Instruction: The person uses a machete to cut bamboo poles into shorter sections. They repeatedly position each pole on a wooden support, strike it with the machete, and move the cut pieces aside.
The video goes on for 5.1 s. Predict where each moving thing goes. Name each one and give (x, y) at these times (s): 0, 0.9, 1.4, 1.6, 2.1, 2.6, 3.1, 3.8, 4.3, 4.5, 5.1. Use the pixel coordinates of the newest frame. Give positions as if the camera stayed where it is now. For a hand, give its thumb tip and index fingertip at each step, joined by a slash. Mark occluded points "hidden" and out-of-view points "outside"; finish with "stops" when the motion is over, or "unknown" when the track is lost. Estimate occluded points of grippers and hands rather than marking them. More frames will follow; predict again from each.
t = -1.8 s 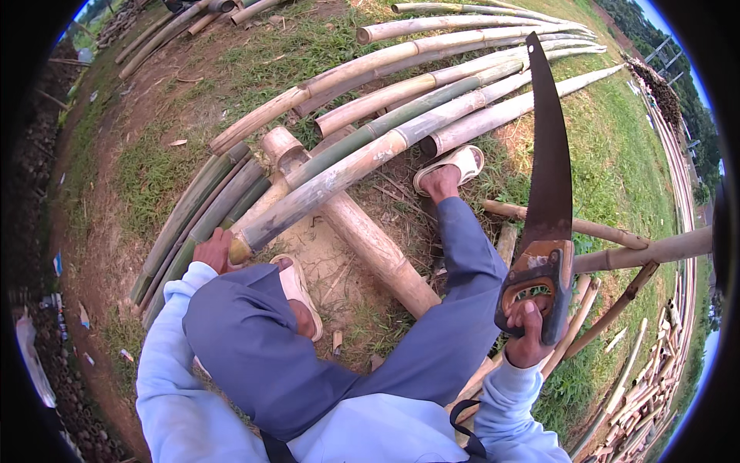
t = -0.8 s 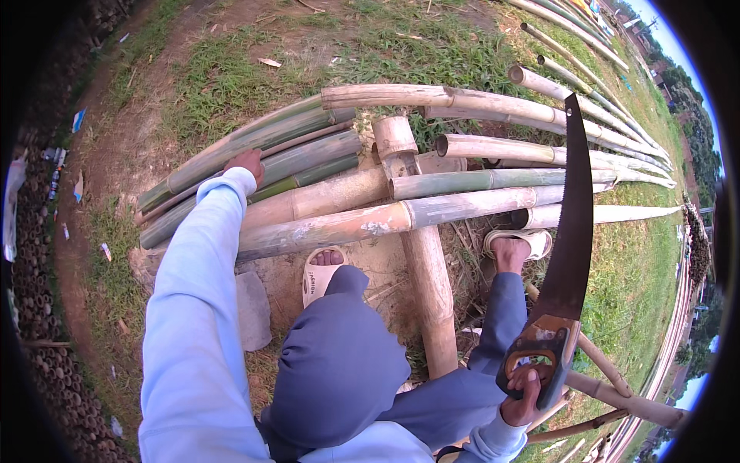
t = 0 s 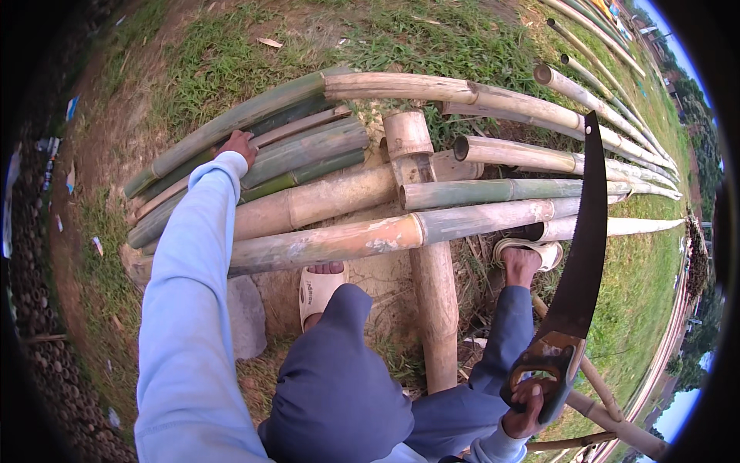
hand saw with orange and black handle: (577, 289) (555, 263) (579, 289) (581, 295) (588, 330) (595, 339) (596, 339) (591, 344) (580, 353) (579, 351) (541, 335)
thin tan bamboo stick: (245, 148) (246, 144) (225, 160) (226, 169) (217, 153) (211, 206) (269, 238) (300, 224) (312, 220) (313, 223) (296, 223)
left hand: (255, 148)/(251, 134) (234, 149)/(235, 143) (232, 168)/(227, 153) (238, 178)/(233, 155) (200, 169)/(213, 135) (244, 207)/(241, 154) (365, 247)/(368, 199) (366, 229)/(361, 197) (363, 228)/(358, 194) (364, 236)/(360, 192) (335, 245)/(321, 214)
right hand: (540, 385)/(535, 389) (511, 369)/(519, 361) (526, 388)/(528, 389) (523, 394)/(527, 392) (537, 414)/(532, 409) (540, 415)/(533, 418) (546, 410)/(537, 417) (540, 420)/(535, 420) (530, 420)/(531, 416) (530, 419)/(532, 415) (495, 428)/(491, 426)

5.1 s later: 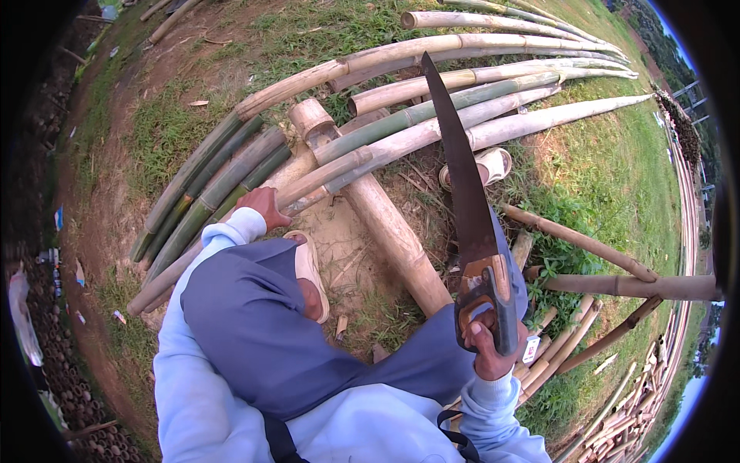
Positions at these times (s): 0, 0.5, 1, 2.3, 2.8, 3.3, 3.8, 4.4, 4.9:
hand saw with orange and black handle: (471, 208) (376, 237) (365, 241) (362, 249) (349, 218) (340, 207) (345, 219) (371, 262) (364, 249)
thin tan bamboo stick: (249, 214) (228, 236) (218, 246) (221, 241) (224, 235) stops
left hand: (286, 223)/(270, 205) (258, 246)/(243, 217) (250, 258)/(233, 222) (250, 259)/(235, 221) (251, 254)/(236, 217) (247, 253)/(236, 217) stops
right hand: (476, 322)/(477, 325) (410, 351)/(413, 328) (406, 342)/(416, 340) (393, 337)/(397, 320) (386, 318)/(388, 297) (370, 297)/(376, 278) (384, 308)/(386, 294) (403, 353)/(399, 326) (396, 344)/(395, 323)

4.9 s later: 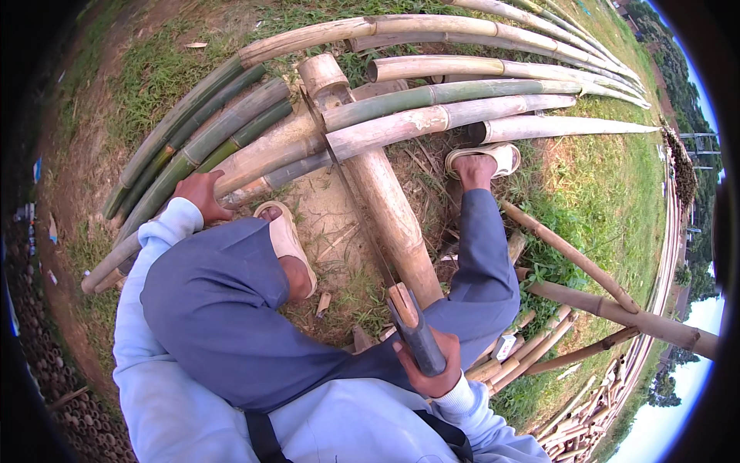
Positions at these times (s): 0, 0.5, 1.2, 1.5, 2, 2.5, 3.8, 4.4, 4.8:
hand saw with orange and black handle: (369, 231) (340, 170) (348, 168) (383, 245) (379, 243) (380, 234) (380, 234) (385, 243) (389, 252)
left hand: (227, 217)/(219, 174) (235, 203)/(228, 158) (233, 207)/(227, 163) (227, 210)/(220, 167) stops
right hand: (393, 339)/(395, 317) (362, 262)/(372, 256) (372, 267)/(383, 264) (405, 349)/(407, 326) (406, 348)/(408, 319) (409, 340)/(409, 316) (411, 336)/(414, 319) (412, 340)/(414, 319) (418, 356)/(419, 331)

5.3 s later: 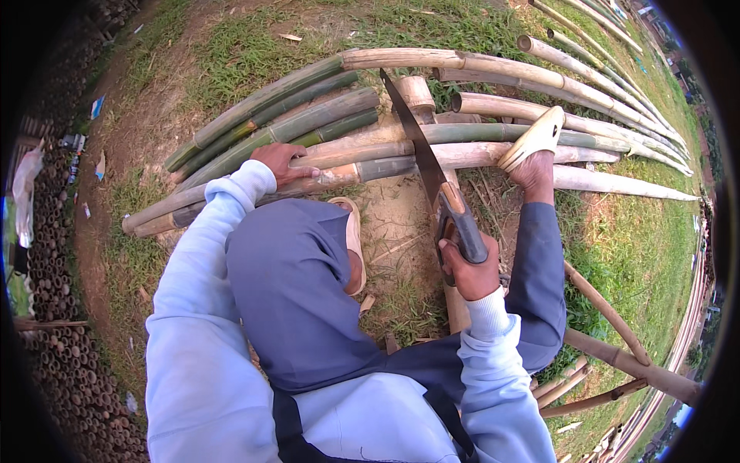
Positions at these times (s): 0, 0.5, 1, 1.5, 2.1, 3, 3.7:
hand saw with orange and black handle: (429, 168) (428, 171) (424, 177) (442, 243) (440, 235) (429, 187) (423, 214)
long pale bamboo pole with gray and orange patches: (458, 155) (434, 158) (415, 161) (420, 159) (419, 159) (424, 158) (410, 161)
left hand: (313, 178)/(297, 155) (306, 206)/(289, 168) (297, 214)/(287, 179) (293, 211)/(284, 172) (291, 210)/(282, 172) (295, 196)/(288, 163) (284, 206)/(277, 170)
right hand: (439, 245)/(448, 251) (441, 249)/(448, 253) (440, 266)/(444, 249) (456, 355)/(462, 344) (456, 332)/(460, 320) (430, 274)/(439, 271) (430, 306)/(435, 285)

